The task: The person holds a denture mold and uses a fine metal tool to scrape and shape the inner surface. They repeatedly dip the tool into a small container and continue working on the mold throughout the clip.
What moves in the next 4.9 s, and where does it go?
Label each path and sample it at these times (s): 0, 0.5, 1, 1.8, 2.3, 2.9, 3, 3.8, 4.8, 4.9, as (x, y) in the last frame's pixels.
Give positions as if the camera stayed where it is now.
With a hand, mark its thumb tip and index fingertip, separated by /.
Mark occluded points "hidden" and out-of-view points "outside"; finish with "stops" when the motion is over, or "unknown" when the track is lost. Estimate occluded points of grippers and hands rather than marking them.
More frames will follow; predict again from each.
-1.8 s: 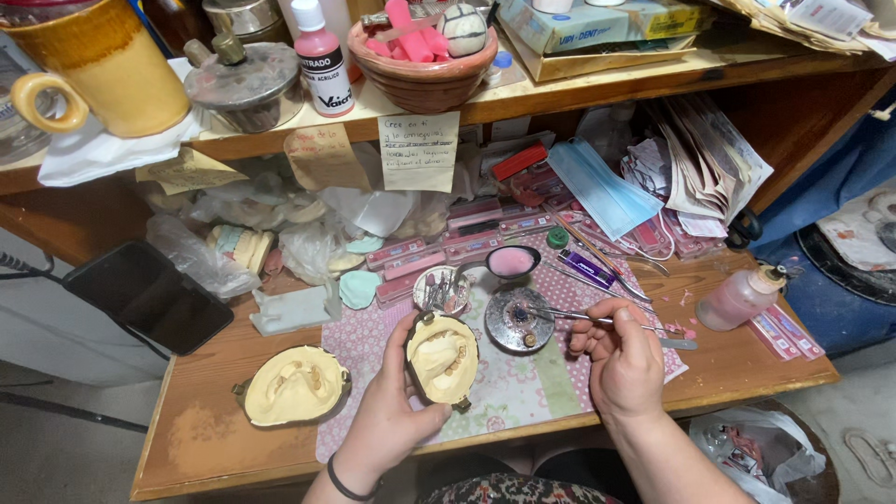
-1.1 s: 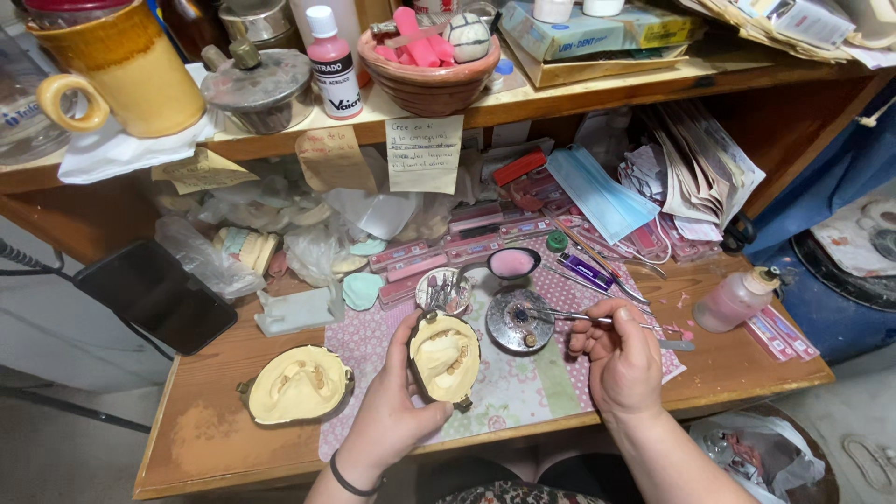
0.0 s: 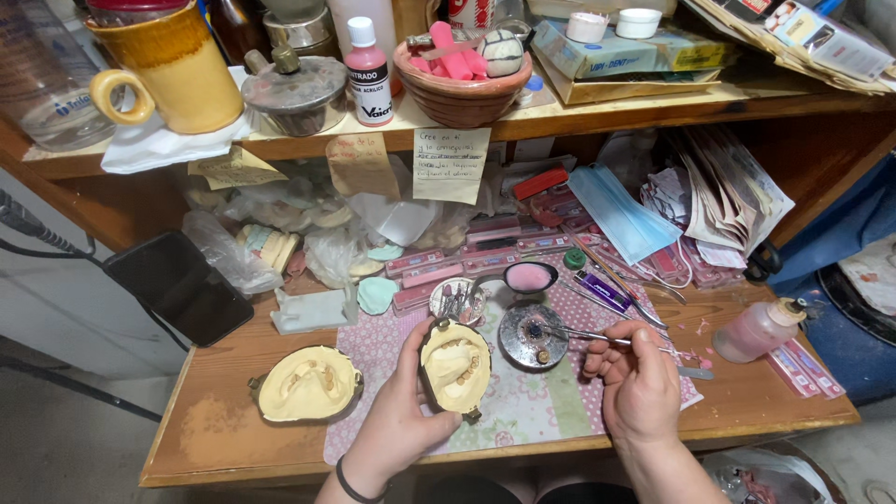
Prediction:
thin metal carving tool: (617, 342) (615, 341) (617, 341) (616, 341) (616, 340) (614, 341) (615, 342) (615, 343) (566, 393) (542, 409)
right hand: (641, 331)/(612, 334) (645, 331)/(610, 335) (645, 331)/(611, 334) (645, 331)/(613, 335) (645, 331)/(610, 335) (644, 332)/(610, 335) (644, 332)/(611, 335) (642, 333)/(610, 335) (591, 380)/(567, 388) (558, 412)/(537, 408)

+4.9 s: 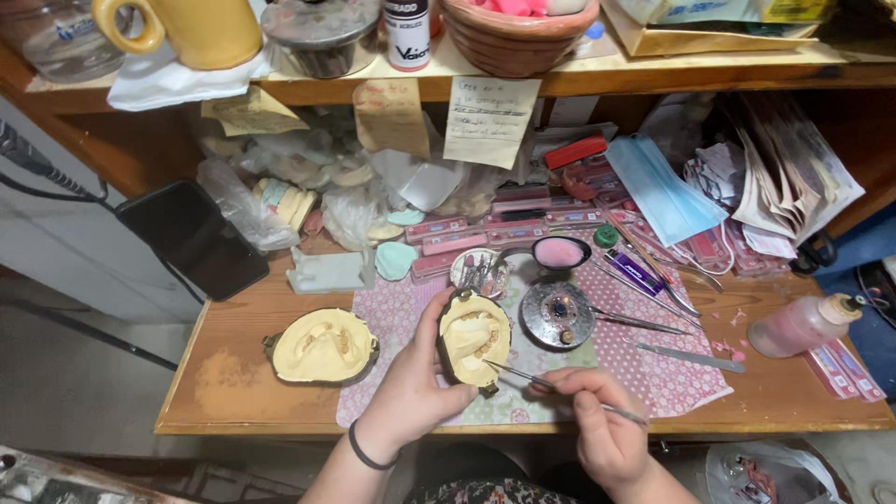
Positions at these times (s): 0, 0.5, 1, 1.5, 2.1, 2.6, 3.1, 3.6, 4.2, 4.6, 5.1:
thin metal carving tool: (564, 391) (560, 389) (560, 388) (534, 391) (529, 377) (534, 370) (548, 391) (565, 376) (559, 368) (544, 407) (526, 434)
right hand: (582, 396)/(559, 390) (574, 392)/(554, 388) (574, 392)/(554, 390) (531, 388)/(527, 399) (513, 364)/(504, 380) (528, 365)/(509, 370) (547, 385)/(520, 378) (571, 369)/(544, 368) (552, 360)/(529, 364) (542, 406)/(521, 392) (527, 445)/(505, 414)

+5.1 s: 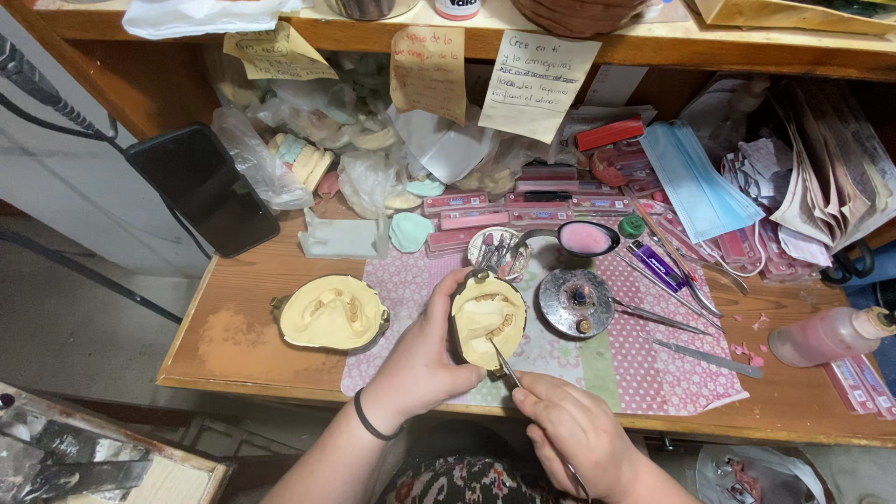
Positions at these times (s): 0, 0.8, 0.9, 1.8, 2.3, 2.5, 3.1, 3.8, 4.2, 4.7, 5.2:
denture mold in metal flask, yellow plaster with pale center: (489, 323) (490, 326) (490, 326) (491, 326) (489, 324) (488, 324) (488, 323) (485, 320) (479, 317) (464, 313) (463, 315)
thin metal carving tool: (538, 417) (570, 389) (565, 391) (611, 409) (599, 382) (597, 378) (582, 361) (751, 365) (730, 298) (712, 253) (707, 254)
left hand: (480, 370)/(468, 272) (477, 376)/(472, 276) (477, 374)/(472, 275) (479, 373)/(475, 277) (477, 370)/(471, 272) (480, 371)/(472, 273) (485, 369)/(472, 274) (483, 369)/(461, 271) (482, 368)/(455, 273) (476, 363)/(430, 271) (477, 364)/(432, 271)
right hand: (538, 428)/(518, 395) (572, 391)/(544, 380) (570, 396)/(540, 386) (613, 402)/(585, 404) (599, 366)/(574, 377) (592, 363)/(573, 377) (576, 346)/(571, 359) (717, 373)/(702, 343) (746, 315)/(743, 304) (744, 290)/(731, 265) (743, 293)/(733, 264)

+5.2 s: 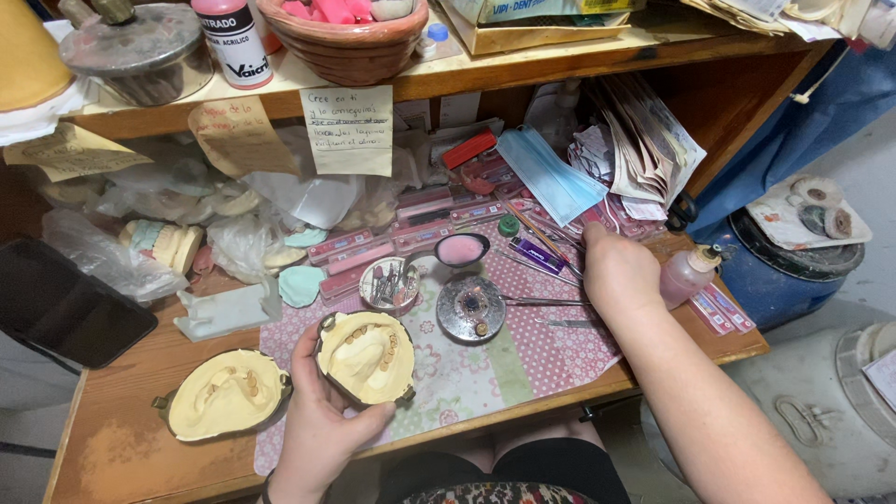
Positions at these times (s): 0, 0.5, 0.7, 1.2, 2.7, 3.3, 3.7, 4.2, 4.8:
denture mold in metal flask, yellow plaster with pale center: (365, 360) (364, 357) (353, 356) (278, 385) outside (87, 474) (114, 454) (135, 440) (135, 440)
denture mold in metal flask, wider with yellow plaster: (227, 396) (227, 396) (227, 396) (227, 396) (213, 410) (219, 411) (280, 408) (338, 419) (316, 488)
thin metal carving tool: (574, 239) (597, 273) stops
left hand: (389, 405)/(324, 326) (388, 404)/(321, 328) (384, 404)/(305, 332) (328, 440)/(215, 369) outside (156, 489)/(4, 480) (173, 465)/(28, 469) (207, 465)/outside outside/(275, 440)
right hand: (609, 265)/(596, 242) (591, 258)/(597, 250) (517, 365)/(515, 347) (401, 493)/(395, 392) (269, 403)/(277, 366) (287, 395)/(290, 384) (341, 397)/(348, 384) (404, 420)/(405, 411) outside/(378, 502)

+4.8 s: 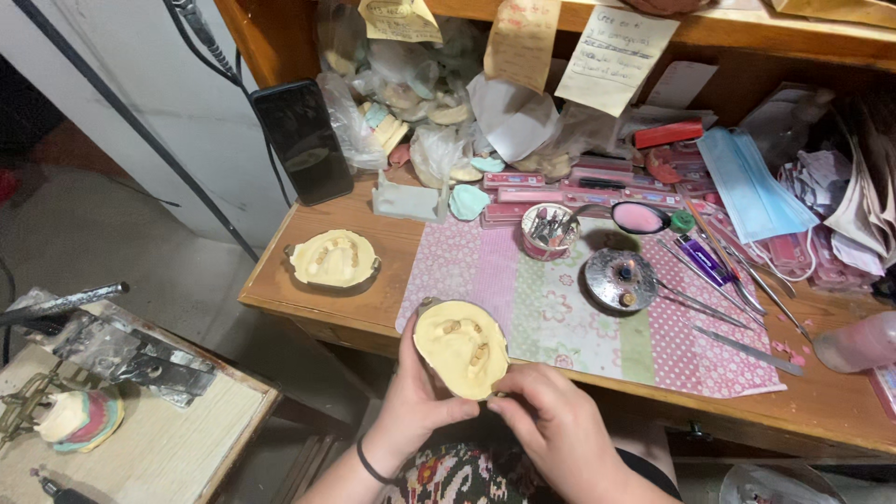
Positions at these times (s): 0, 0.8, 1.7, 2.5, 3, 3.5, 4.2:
denture mold in metal flask, wider with yellow plaster: (461, 350) (416, 308) (409, 278) (485, 354) (536, 315) (550, 303) (548, 282)
thin metal carving tool: (774, 298) (774, 298) (774, 298) (774, 298) (774, 298) (774, 298) (760, 264)
left hand: (472, 408)/(425, 308) (424, 368)/(386, 254) (414, 340)/(381, 225) (430, 379)/(472, 285) (527, 385)/(483, 259) (536, 367)/(506, 253) (528, 337)/(514, 240)
right hand: (494, 404)/(499, 389) (504, 377)/(469, 352) (464, 415)/(468, 405) (539, 302)/(499, 314) (597, 329)/(553, 304) (627, 357)/(588, 333) (795, 297)/(786, 282)

